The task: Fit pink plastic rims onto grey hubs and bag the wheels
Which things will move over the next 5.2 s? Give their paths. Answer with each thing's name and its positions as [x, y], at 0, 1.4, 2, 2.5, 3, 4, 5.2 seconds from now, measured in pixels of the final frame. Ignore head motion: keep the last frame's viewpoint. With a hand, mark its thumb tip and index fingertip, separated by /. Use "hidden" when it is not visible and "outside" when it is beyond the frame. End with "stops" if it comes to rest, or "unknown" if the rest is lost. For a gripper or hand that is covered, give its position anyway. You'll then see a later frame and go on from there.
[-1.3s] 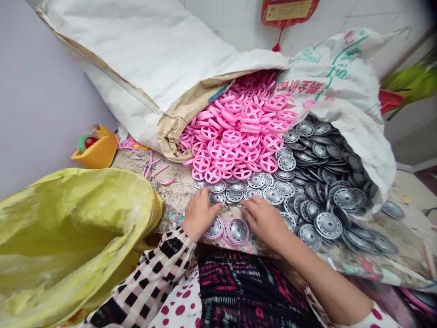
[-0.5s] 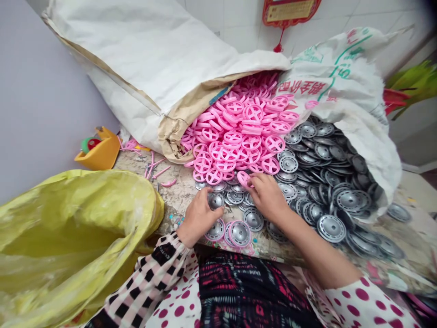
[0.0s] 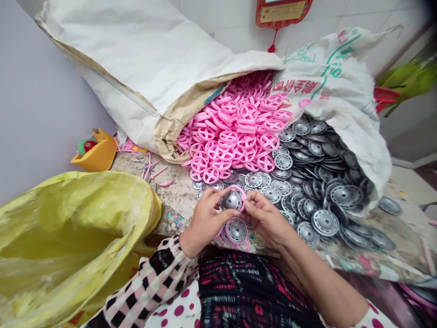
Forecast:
grey hub: [232, 200] [240, 218] [235, 228] [232, 229] [232, 228] hidden [237, 232]
pink plastic rim: [234, 199] [240, 215] [235, 229] [232, 230] [231, 229] hidden [236, 232]
pink plastic rim: hidden hidden hidden hidden [197, 175] [197, 175] [203, 197]
left hand: [238, 211]/[234, 189] [241, 212]/[242, 212] [217, 231]/[216, 209] [211, 235]/[215, 212] [210, 237]/[212, 212] [203, 192]/[207, 185] [200, 195]/[199, 190]
right hand: [244, 201]/[247, 203] [241, 211]/[239, 208] [238, 220]/[233, 216] [231, 240]/[229, 218] [231, 239]/[228, 216] [211, 236]/[209, 218] [224, 199]/[219, 193]

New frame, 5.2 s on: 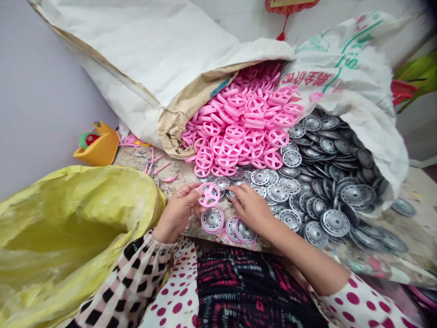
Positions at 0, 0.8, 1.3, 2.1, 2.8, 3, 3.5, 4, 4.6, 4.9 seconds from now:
pink-rimmed grey wheel: [212, 220] [212, 220] [212, 220] [214, 219] [213, 219] [212, 221] [213, 224] [213, 227] [217, 214] [225, 222]
pink-rimmed grey wheel: [233, 229] [233, 229] [233, 229] [233, 229] [233, 227] [233, 224] [235, 220] [235, 222] [234, 206] [227, 217]
pink plastic rim: [208, 194] [220, 196] [232, 202] [251, 239] [240, 233] [237, 231] [236, 229] [235, 229] [234, 216] [227, 222]
grey hub: [234, 190] [230, 191] [231, 205] [251, 237] [240, 235] [237, 234] [236, 231] [235, 229] [234, 216] [227, 223]
left hand: [205, 192]/[204, 186] [217, 196]/[214, 189] [231, 202]/[224, 196] [216, 215]/[217, 202] [217, 224]/[215, 213] [216, 225]/[212, 215] [216, 226]/[211, 216] [221, 226]/[216, 217] [221, 205]/[223, 200] [227, 211]/[227, 200]
right hand: [230, 196]/[224, 190] [236, 192]/[232, 184] [236, 207]/[232, 190] [253, 235]/[242, 224] [239, 236]/[241, 232] [236, 233]/[240, 227] [234, 229]/[239, 222] [233, 224]/[231, 205] [235, 212]/[238, 190] [230, 218]/[226, 198]

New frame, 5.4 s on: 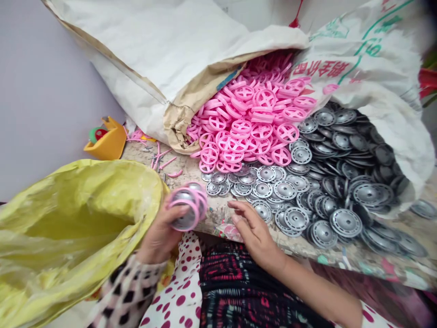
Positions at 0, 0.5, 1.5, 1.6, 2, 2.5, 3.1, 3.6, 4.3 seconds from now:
grey hub: [261, 212] [261, 212] [234, 208] [236, 212] [228, 220] [241, 204] [239, 213] [237, 221] [230, 218]
pink plastic rim: hidden hidden [208, 164] [208, 164] [208, 159] [215, 178] [239, 210] [237, 218] [230, 219]
right hand: [235, 217]/[229, 203] [228, 226]/[220, 216] [240, 205]/[240, 199] [239, 205]/[241, 200] [229, 219]/[230, 211] [244, 201]/[245, 199] [242, 209]/[240, 199] [238, 219]/[234, 211] [258, 217]/[259, 203]

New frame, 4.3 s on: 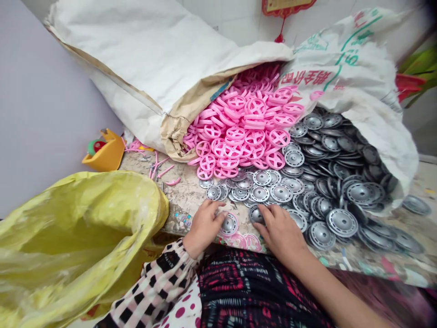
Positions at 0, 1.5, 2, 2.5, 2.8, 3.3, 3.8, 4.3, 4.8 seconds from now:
grey hub: [228, 224] hidden hidden hidden hidden [206, 221] [216, 221] stops
pink plastic rim: [228, 225] hidden hidden hidden hidden [206, 222] [216, 222] stops
grey hub: [257, 214] [255, 202] [245, 215] [242, 220] [236, 222] [227, 224] [236, 222] stops
pink plastic rim: hidden [251, 213] [244, 212] [242, 218] [236, 219] [227, 224] [236, 223] stops
grey hub: [214, 192] [214, 192] [214, 192] [214, 192] [214, 192] [214, 192] [214, 192] [214, 192] [230, 214]
left hand: [225, 212]/[226, 204] [242, 220]/[244, 200] [246, 213]/[243, 207] [243, 216]/[242, 214] [237, 215]/[236, 213] [209, 218]/[205, 212] [212, 215]/[214, 207] [217, 198]/[214, 184] [231, 214]/[234, 202]
right hand: [256, 221]/[256, 207] [258, 200]/[262, 205] [255, 212]/[254, 210] [247, 216]/[244, 211] [242, 220]/[240, 211] [227, 236]/[223, 213] [233, 230]/[232, 212] [230, 233]/[232, 215] [237, 219]/[233, 204]

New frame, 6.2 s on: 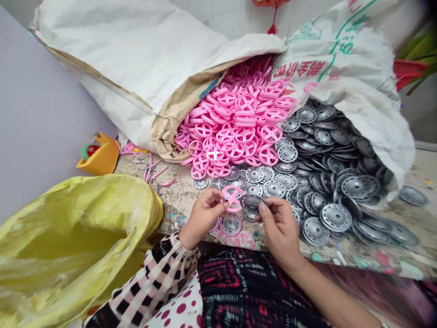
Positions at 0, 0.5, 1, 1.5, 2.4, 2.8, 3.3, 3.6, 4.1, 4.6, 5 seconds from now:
grey hub: [252, 208] [235, 216] [229, 223] stops
pink plastic rim: [232, 199] [234, 213] [230, 219] [229, 222] stops
grey hub: hidden hidden hidden hidden [250, 211] [250, 211] [250, 208] [247, 203] [242, 193] [232, 202] [231, 208]
pink plastic rim: hidden hidden hidden hidden hidden hidden hidden [210, 171] [232, 196] [232, 200] [232, 204]
left hand: [232, 205]/[223, 199] [236, 222]/[237, 210] [231, 222]/[231, 217] [230, 224]/[230, 220] [205, 216]/[206, 209] [202, 209]/[203, 203] [211, 183]/[214, 175] [214, 177]/[218, 174] [222, 204]/[229, 199] [229, 203]/[228, 193] [231, 208]/[231, 201]
right hand: [261, 207]/[262, 205] [244, 215]/[243, 211] [234, 221]/[230, 212] [231, 223]/[228, 217] [252, 220]/[245, 210] [252, 220]/[242, 209] [253, 219]/[242, 208] [257, 213]/[246, 202] [249, 190]/[250, 184] [241, 201]/[238, 191] [237, 206]/[237, 191]

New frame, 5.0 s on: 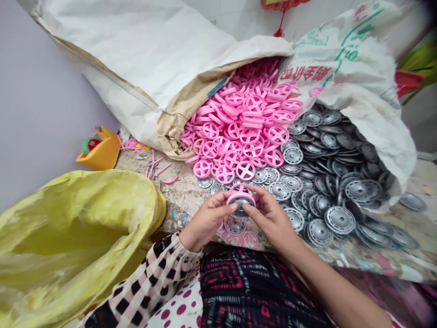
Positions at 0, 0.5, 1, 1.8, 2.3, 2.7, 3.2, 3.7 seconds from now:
grey hub: [240, 207] [242, 215] [237, 213] [236, 220] [235, 223] [253, 204] [235, 221] [234, 222]
pink plastic rim: [240, 203] [242, 211] [237, 211] [236, 216] [235, 219] [253, 204] [236, 222] [235, 223]
left hand: [240, 207]/[240, 200] [243, 211]/[240, 206] [236, 211]/[234, 207] [239, 219]/[236, 210] [237, 220]/[238, 216] [215, 212]/[215, 200] [219, 232]/[217, 207] [216, 231]/[219, 209]
right hand: [245, 205]/[245, 190] [245, 212]/[242, 204] [242, 215]/[241, 201] [237, 226]/[235, 211] [240, 227]/[235, 209] [257, 205]/[258, 198] [241, 218]/[239, 210] [232, 232]/[231, 211]

